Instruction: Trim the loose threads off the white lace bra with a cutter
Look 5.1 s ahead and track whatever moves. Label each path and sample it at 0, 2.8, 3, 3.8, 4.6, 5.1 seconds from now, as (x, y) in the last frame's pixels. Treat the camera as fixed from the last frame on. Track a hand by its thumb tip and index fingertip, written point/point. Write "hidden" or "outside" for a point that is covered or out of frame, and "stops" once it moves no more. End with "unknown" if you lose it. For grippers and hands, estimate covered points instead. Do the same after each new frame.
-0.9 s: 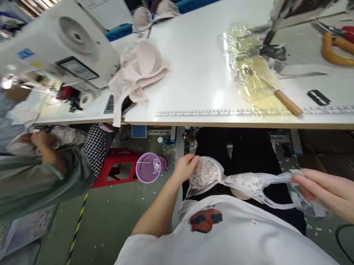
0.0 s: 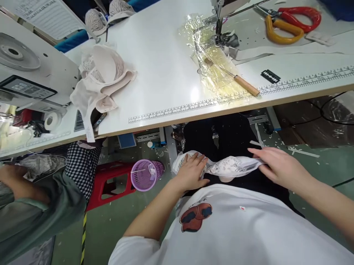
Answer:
white lace bra: (213, 168) (168, 90) (165, 80) (163, 93) (163, 98) (163, 102)
black razor blade: (270, 76) hidden hidden (261, 78) (209, 121) (217, 141)
left hand: (207, 183)/(208, 160) (183, 127)/(189, 107) (181, 135)/(189, 109) (197, 104)/(189, 90) (192, 101)/(186, 83) (189, 103)/(180, 88)
right hand: (260, 162)/(247, 152) (215, 64)/(211, 73) (237, 81)/(237, 87) (262, 78)/(263, 81) (218, 122)/(222, 128) (212, 137)/(216, 141)

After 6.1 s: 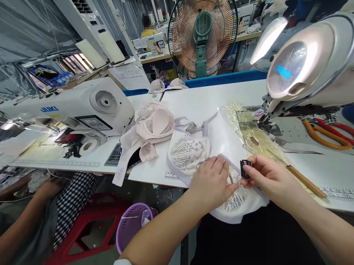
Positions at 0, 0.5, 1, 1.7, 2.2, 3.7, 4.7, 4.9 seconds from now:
white lace bra: (207, 168) (207, 163) (206, 162) (206, 161) (206, 162) (205, 159) (201, 160) (201, 160)
black razor blade: (246, 169) (224, 153) (222, 155) (221, 154) (232, 158) hidden (225, 155) (225, 155)
left hand: (239, 188)/(229, 164) (238, 186)/(228, 163) (236, 185)/(228, 163) (236, 184)/(229, 163) (235, 183)/(229, 164) (234, 176)/(227, 161) (237, 193)/(234, 171) (238, 192)/(234, 171)
right hand: (241, 166)/(243, 170) (230, 157)/(236, 162) (230, 160)/(232, 164) (230, 160)/(229, 163) (245, 166)/(243, 170) unknown

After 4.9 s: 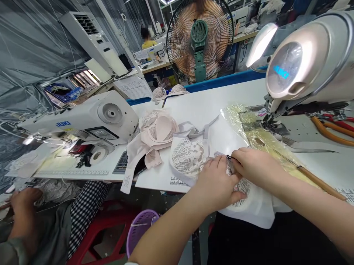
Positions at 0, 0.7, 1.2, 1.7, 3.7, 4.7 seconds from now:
black razor blade: (230, 158) (233, 160) (235, 161) hidden hidden (254, 170)
left hand: (246, 197)/(240, 174) (248, 196)/(246, 172) (247, 195)/(246, 174) (246, 196)/(239, 167) (251, 190)/(250, 174) (249, 191)/(251, 177)
right hand: (240, 163)/(241, 168) (244, 164)/(246, 170) (245, 166)/(248, 171) unknown

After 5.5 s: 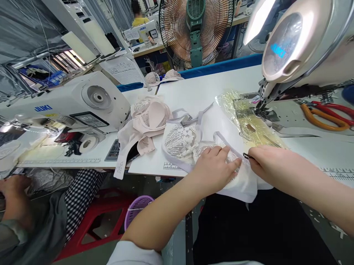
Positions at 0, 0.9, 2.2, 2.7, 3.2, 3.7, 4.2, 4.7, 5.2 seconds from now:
white lace bra: (197, 152) (200, 150) (199, 149) (199, 145) stops
black razor blade: (247, 156) (264, 173) (293, 156) (273, 143) (241, 144) (246, 146) (246, 148) (245, 149) (254, 150)
left hand: (236, 172)/(240, 160) (229, 161)/(228, 157) (242, 174)/(245, 169) (261, 173)/(248, 153) (261, 175)/(247, 154) (259, 174)/(248, 153) (259, 173)/(250, 154) stops
right hand: (258, 162)/(261, 169) (267, 176)/(271, 184) (295, 158)/(283, 163) (276, 145)/(280, 153) (248, 146)/(253, 152) (258, 150)/(260, 155) (257, 149)/(260, 156) (257, 151)/(259, 157) (267, 153)/(269, 159)

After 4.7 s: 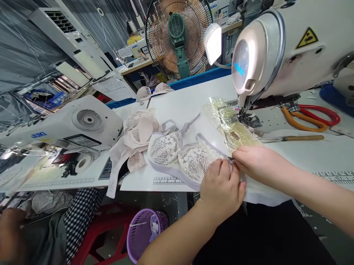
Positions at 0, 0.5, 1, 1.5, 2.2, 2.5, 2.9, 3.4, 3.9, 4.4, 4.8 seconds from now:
black razor blade: (231, 159) (239, 160) (247, 162) (244, 162) (248, 164) (245, 164) (258, 167) (271, 172) (264, 170) (282, 176) (276, 173)
left hand: (244, 184)/(236, 164) (243, 183)/(237, 164) (242, 183)/(237, 164) (242, 183)/(238, 165) (259, 198)/(256, 173) (256, 200)/(255, 176) (256, 199)/(258, 173) (255, 199)/(259, 173) (275, 211)/(274, 180) (270, 207)/(278, 180) (269, 206)/(278, 180)
right hand: (242, 161)/(244, 167) (251, 162)/(254, 169) (259, 164)/(259, 171) (254, 162)/(256, 170) (256, 166)/(258, 172) (255, 167)/(258, 174) (268, 172)/(271, 179) (281, 177)/(287, 185) (274, 173)/(279, 181) (292, 181)/(296, 187) (291, 179)/(294, 186)

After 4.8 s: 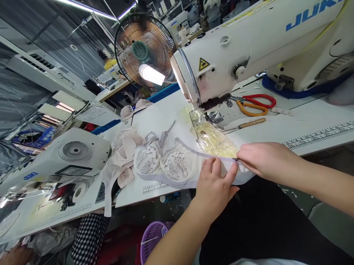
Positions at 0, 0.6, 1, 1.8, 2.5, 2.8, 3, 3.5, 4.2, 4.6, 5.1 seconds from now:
black razor blade: (236, 159) (247, 156) (241, 159) (255, 159) (258, 156) (260, 162) (261, 167) (224, 148) (219, 148) (226, 151) (226, 152)
left hand: (236, 188)/(237, 164) (256, 191)/(242, 165) (254, 192)/(250, 165) (253, 190)/(250, 165) (253, 190)/(251, 165) (244, 176)/(231, 154) (228, 167)/(218, 151) (231, 170)/(223, 154) (229, 170)/(222, 154) (229, 169)/(222, 155) (226, 167)/(224, 157)
right hand: (246, 162)/(249, 167) (250, 157)/(251, 164) (248, 161)/(252, 166) (263, 161)/(266, 167) (268, 158)/(272, 165) unknown

